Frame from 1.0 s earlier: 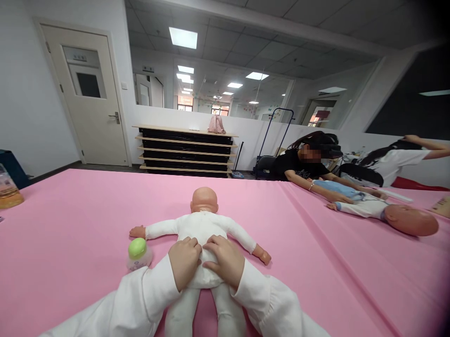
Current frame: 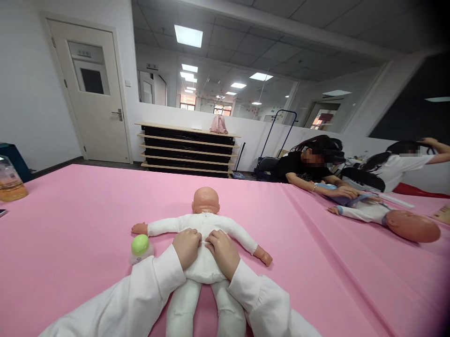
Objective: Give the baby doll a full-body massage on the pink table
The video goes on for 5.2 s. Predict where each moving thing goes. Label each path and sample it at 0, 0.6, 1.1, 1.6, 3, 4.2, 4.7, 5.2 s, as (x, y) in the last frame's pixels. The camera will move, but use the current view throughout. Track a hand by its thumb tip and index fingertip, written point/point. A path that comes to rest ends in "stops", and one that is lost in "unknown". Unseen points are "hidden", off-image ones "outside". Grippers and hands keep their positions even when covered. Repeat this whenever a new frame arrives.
left hand: (197, 240)/(199, 244) (202, 226)/(204, 228) (201, 222)/(202, 224) (198, 226)/(198, 229) (204, 240)/(209, 238) (198, 249)/(201, 246) (195, 262)/(195, 263) (195, 240)/(194, 246)
right hand: (207, 243)/(205, 244) (208, 228)/(206, 230) (207, 225)/(205, 224) (209, 230)/(208, 229) (220, 193)/(220, 195) (215, 253)/(205, 251) (214, 270)/(209, 267) (211, 243)/(208, 244)

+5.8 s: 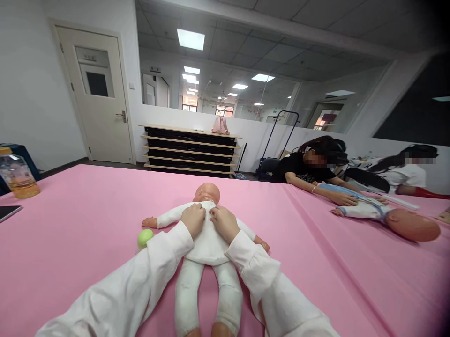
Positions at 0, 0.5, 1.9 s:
left hand: (202, 216)/(204, 218) (201, 215)/(202, 216) (186, 205)/(191, 206)
right hand: (212, 219)/(210, 215) (214, 219)/(212, 214) (207, 187)/(220, 184)

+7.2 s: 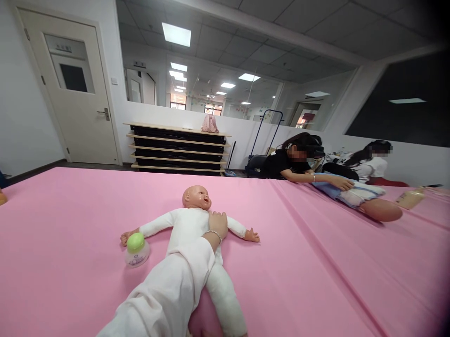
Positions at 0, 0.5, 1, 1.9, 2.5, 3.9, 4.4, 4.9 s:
left hand: (225, 223)/(224, 218) (230, 234)/(235, 218) (171, 279)/(177, 259) (186, 305)/(192, 270) (183, 300)/(194, 278) stops

